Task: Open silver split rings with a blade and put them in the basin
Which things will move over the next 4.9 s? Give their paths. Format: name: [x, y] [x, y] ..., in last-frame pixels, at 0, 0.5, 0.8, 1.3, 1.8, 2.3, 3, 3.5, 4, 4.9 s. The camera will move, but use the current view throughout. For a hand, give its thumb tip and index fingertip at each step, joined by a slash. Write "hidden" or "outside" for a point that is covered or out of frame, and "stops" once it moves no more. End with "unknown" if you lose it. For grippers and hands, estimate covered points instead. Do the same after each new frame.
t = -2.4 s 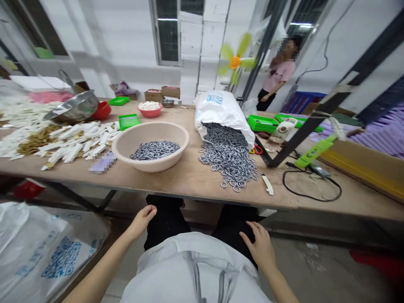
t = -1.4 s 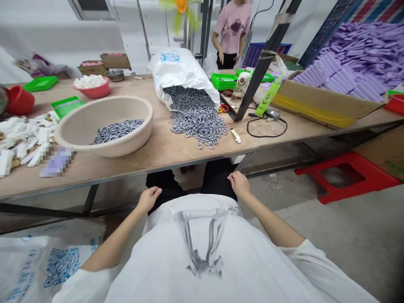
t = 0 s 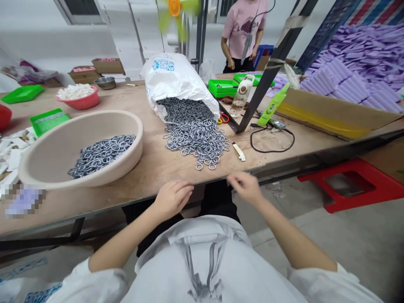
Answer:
small cream-handled knife: [239, 151] [239, 141] [212, 147] [196, 135] [199, 141] [188, 165] [186, 173] [194, 158] [190, 158] [189, 164]
silver split ring: hidden hidden hidden [195, 165] [185, 160] [183, 173] [181, 170] [183, 173] hidden hidden
left hand: [190, 193]/[195, 188] [198, 185]/[199, 179] [188, 168]/[185, 169] [197, 170]/[194, 172] [185, 155]/[182, 160] [188, 175]/[189, 179] [184, 175]/[185, 182] [185, 176]/[188, 181] [168, 163]/[177, 175] [184, 162]/[183, 171]
right hand: [229, 178]/[227, 182] [236, 145]/[235, 144] [208, 148]/[210, 149] [193, 135]/[195, 135] [195, 140]/[194, 142] [181, 169]/[184, 168] [184, 172]/[192, 180] [189, 160]/[194, 166] [184, 159]/[186, 164] [184, 166]/[183, 163]

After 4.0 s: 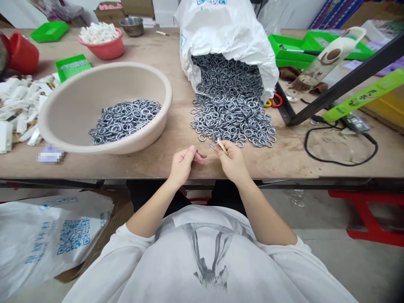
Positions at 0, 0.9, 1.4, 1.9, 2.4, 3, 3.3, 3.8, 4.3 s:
small cream-handled knife: [222, 146] [223, 155] [218, 160] [233, 145] [222, 141] [224, 153] [217, 161] [213, 158] [216, 146]
silver split ring: [212, 146] [213, 152] [210, 155] [213, 166] [188, 159] hidden hidden hidden hidden
silver split ring: hidden hidden hidden [227, 154] [222, 152] [216, 150] [210, 154] [207, 154] [196, 156]
left hand: [195, 146]/[200, 162] [215, 151]/[210, 160] [212, 149]/[208, 161] [216, 156]/[209, 168] [192, 143]/[191, 156] [219, 151]/[214, 163] [215, 151]/[206, 161] [213, 154]/[205, 163] [199, 152]/[201, 150]
right hand: [214, 145]/[214, 151] [215, 156]/[212, 150] [214, 162]/[216, 166] [229, 145]/[226, 155] [219, 143]/[218, 145] [217, 151]/[215, 151] [215, 162]/[214, 167] [215, 155]/[214, 163] [220, 147]/[218, 147]

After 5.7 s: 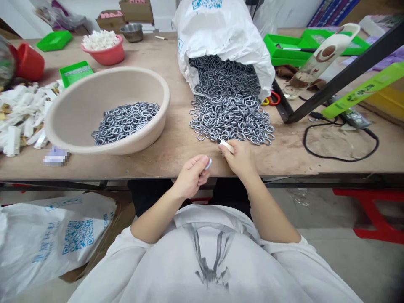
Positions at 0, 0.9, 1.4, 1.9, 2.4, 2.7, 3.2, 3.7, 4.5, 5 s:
small cream-handled knife: [227, 146] [221, 157] [212, 162] [236, 145] [229, 150] [233, 149] [225, 153] [221, 151] [218, 165] [228, 150]
silver split ring: hidden [207, 157] [207, 156] [206, 163] [197, 158] hidden hidden hidden hidden hidden
silver split ring: hidden hidden hidden hidden hidden [220, 153] [212, 155] [213, 163] [211, 160] [209, 161]
bunch of silver split rings: [208, 164] [204, 166] [202, 167] [200, 170] [193, 168] hidden hidden hidden hidden [198, 177]
left hand: [213, 159]/[205, 172] [208, 150]/[205, 163] [209, 150]/[204, 162] [212, 157]/[203, 169] [200, 150]/[194, 159] [214, 152]/[210, 160] [215, 151]/[213, 160] [215, 156]/[212, 167] [214, 158]/[207, 167] [210, 156]/[210, 165]
right hand: [219, 146]/[222, 150] [211, 157]/[213, 161] [209, 164]/[215, 173] [228, 146]/[229, 152] [226, 152]/[225, 148] [222, 150]/[223, 146] [214, 155]/[215, 150] [215, 154]/[212, 154] [215, 167]/[221, 176] [224, 151]/[227, 153]

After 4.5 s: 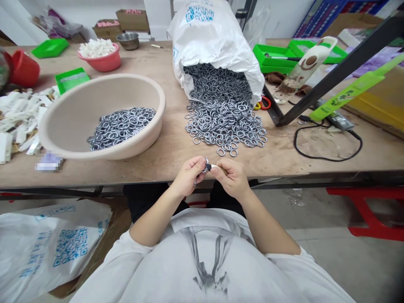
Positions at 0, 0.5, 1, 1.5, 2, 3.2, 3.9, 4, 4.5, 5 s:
small cream-handled knife: [213, 167] [223, 153] [228, 146] [234, 147] [225, 156] [215, 154] [209, 162] [209, 162] [218, 142] [205, 142]
bunch of silver split rings: hidden [194, 180] [186, 157] hidden hidden hidden hidden hidden hidden hidden
silver split ring: hidden hidden [228, 165] [228, 166] [217, 159] [208, 161] [202, 156] [202, 156] [201, 167] [176, 158]
left hand: [209, 160]/[203, 169] [205, 159]/[205, 167] [187, 138]/[189, 151] [151, 106]/[140, 97] [215, 158]/[212, 165] [208, 153]/[211, 160] [202, 149]/[200, 159] [202, 149]/[200, 160] [199, 155]/[198, 169] [179, 145]/[180, 151]
right hand: [210, 169]/[217, 178] [219, 154]/[223, 156] [225, 147]/[224, 148] [229, 145]/[228, 148] [217, 152]/[215, 158] [207, 154]/[206, 155] [203, 164]/[208, 169] [203, 163]/[208, 169] [209, 143]/[211, 148] [197, 144]/[199, 147]

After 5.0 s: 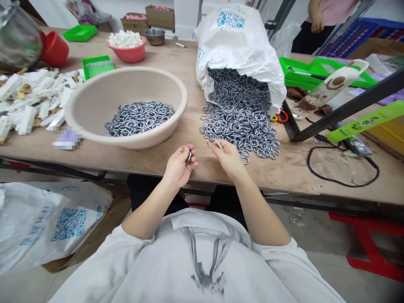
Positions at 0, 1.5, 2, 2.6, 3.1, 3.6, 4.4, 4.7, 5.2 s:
small cream-handled knife: [218, 145] [215, 163] [250, 149] [226, 158] [227, 162] [226, 165] [229, 163] [230, 163] [226, 165]
left hand: [194, 144]/[193, 149] [213, 150]/[206, 164] [215, 156]/[209, 168] [218, 153]/[215, 156] [220, 155]/[214, 164] [223, 157]/[218, 167] [221, 156]/[220, 163] [222, 158]/[221, 166] [222, 158]/[215, 168]
right hand: [210, 145]/[211, 149] [210, 165]/[217, 175] [238, 149]/[242, 154] [222, 156]/[218, 160] [212, 165]/[219, 163] [212, 169]/[219, 158] [219, 161]/[215, 159] stops

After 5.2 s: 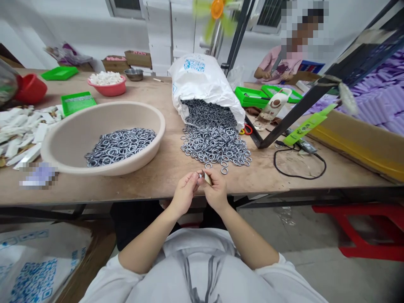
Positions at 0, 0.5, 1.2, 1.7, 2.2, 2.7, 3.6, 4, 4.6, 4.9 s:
small cream-handled knife: [207, 178] [199, 178] [201, 180] [206, 177] [218, 164] [214, 163] [211, 171] [200, 179] [219, 169] [214, 170]
bunch of silver split rings: hidden hidden hidden [194, 185] [192, 184] [183, 182] hidden hidden [190, 185] [184, 182]
left hand: [201, 172]/[198, 182] [197, 167]/[193, 179] [199, 169]/[194, 181] [199, 169]/[196, 182] [198, 170]/[196, 180] [187, 172]/[190, 170] [201, 171]/[197, 182] [197, 168]/[195, 179] [197, 172]/[197, 179] [188, 173]/[188, 172]
right hand: [198, 175]/[196, 174] [198, 181]/[205, 188] [197, 183]/[207, 190] [200, 176]/[204, 177] [207, 165]/[207, 169] [206, 164]/[205, 166] [204, 172]/[200, 172] [197, 183]/[203, 188] [210, 171]/[213, 171] [212, 171]/[213, 172]

